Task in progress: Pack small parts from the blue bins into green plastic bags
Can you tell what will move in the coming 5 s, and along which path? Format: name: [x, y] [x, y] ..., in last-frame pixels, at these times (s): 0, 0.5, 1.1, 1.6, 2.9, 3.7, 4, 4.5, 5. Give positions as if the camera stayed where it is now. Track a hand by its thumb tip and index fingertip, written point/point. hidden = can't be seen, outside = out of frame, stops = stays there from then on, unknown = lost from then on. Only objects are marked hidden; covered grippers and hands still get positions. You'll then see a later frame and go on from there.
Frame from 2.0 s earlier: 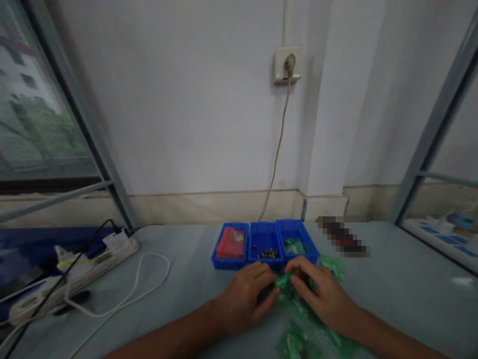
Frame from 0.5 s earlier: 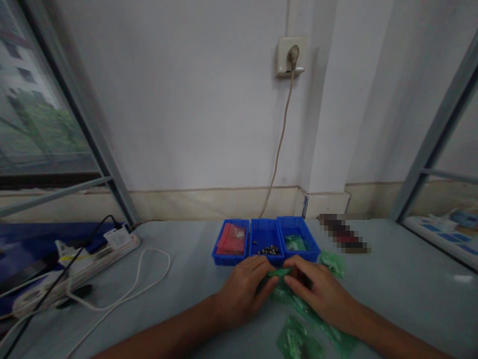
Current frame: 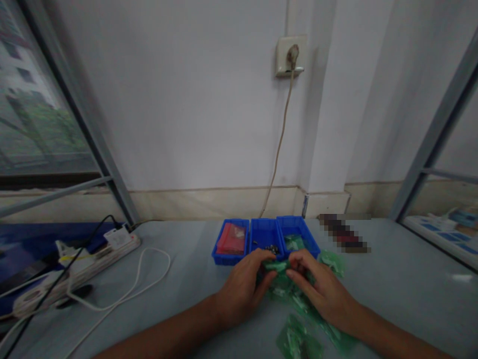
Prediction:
green plastic bag: [277, 271] [279, 276] [280, 271] [279, 269] [284, 265] [281, 274] [279, 277] [300, 293] [300, 293]
left hand: [273, 275]/[276, 260] [266, 279]/[281, 261] [272, 274]/[274, 280] [272, 271]/[267, 282] [274, 278]/[283, 272] [272, 270]/[268, 280] [276, 275]/[266, 286] [280, 294]/[274, 281] [283, 285]/[272, 286]
right hand: [289, 272]/[288, 272] [291, 268]/[285, 274] [290, 269]/[287, 266] [292, 269]/[289, 263] [294, 261]/[293, 261] [293, 267]/[288, 259] [291, 269]/[287, 276] [304, 243]/[299, 238] [295, 260]/[288, 256]

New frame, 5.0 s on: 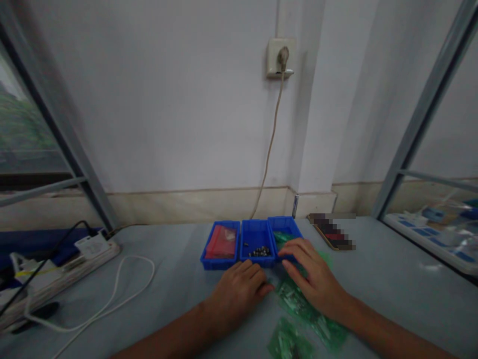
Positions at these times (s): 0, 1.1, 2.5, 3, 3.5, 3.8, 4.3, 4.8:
green plastic bag with small parts: [284, 242] [274, 257] [272, 272] stops
left hand: [274, 287]/[263, 289] [252, 261]/[260, 246] [266, 279]/[268, 286] [265, 280]/[269, 280] [267, 280]/[270, 279] [258, 279]/[277, 268] [266, 277]/[263, 286] [259, 283]/[277, 263]
right hand: [286, 261]/[279, 257] [289, 255]/[283, 257] [274, 280]/[278, 285] [273, 281]/[278, 286] [273, 281]/[279, 285] [276, 270]/[275, 274] [276, 273]/[277, 275] [277, 269]/[276, 272]

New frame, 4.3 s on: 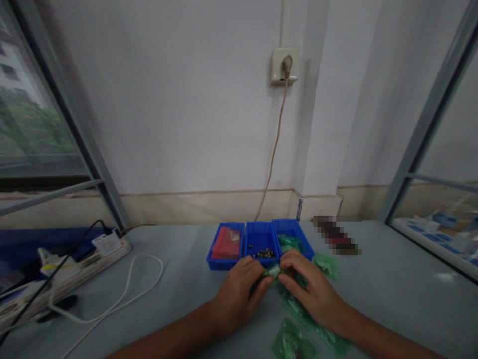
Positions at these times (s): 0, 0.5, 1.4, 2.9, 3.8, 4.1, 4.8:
left hand: [269, 278]/[267, 287] [263, 284]/[280, 265] [259, 277]/[274, 263] [263, 277]/[277, 264] [264, 273]/[265, 253] [260, 276]/[272, 257] [260, 273]/[275, 261]
right hand: [280, 275]/[280, 277] [281, 270]/[279, 274] [285, 272]/[275, 272] [286, 266]/[278, 265] [283, 266]/[282, 266] [286, 269]/[277, 263] [283, 266]/[280, 268]

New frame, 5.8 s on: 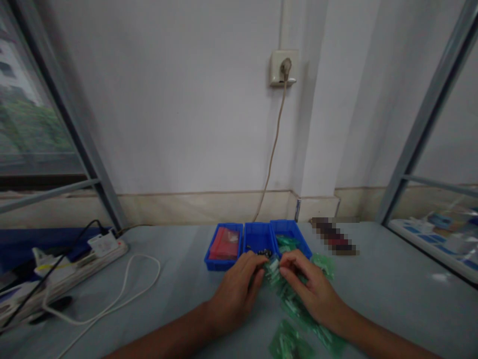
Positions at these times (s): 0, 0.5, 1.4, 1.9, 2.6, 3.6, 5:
left hand: [262, 274]/[271, 266] [265, 277]/[264, 286] [265, 274]/[261, 286] [261, 277]/[271, 258] [266, 278]/[274, 271] [266, 277]/[271, 273] [266, 279]/[272, 278]

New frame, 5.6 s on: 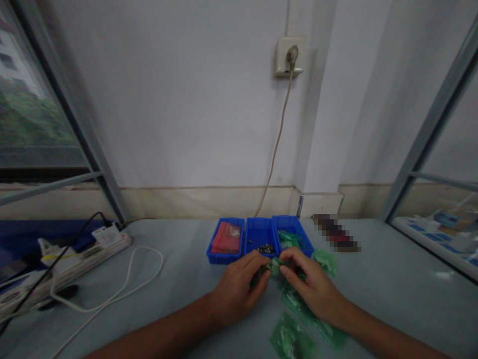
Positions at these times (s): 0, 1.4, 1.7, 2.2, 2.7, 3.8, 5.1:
right hand: [281, 267]/[279, 267] [284, 264]/[283, 263] [283, 265]/[279, 257] [283, 266]/[277, 256] [283, 266]/[277, 258] [282, 269]/[275, 265] [282, 269]/[278, 265]

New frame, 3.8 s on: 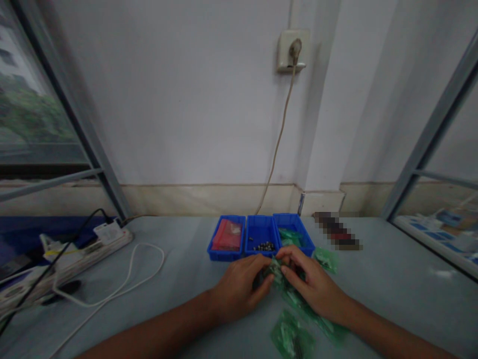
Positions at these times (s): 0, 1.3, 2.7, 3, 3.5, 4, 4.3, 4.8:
left hand: [271, 279]/[275, 275] [271, 279]/[273, 277] [271, 280]/[269, 282] [272, 282]/[268, 283] stops

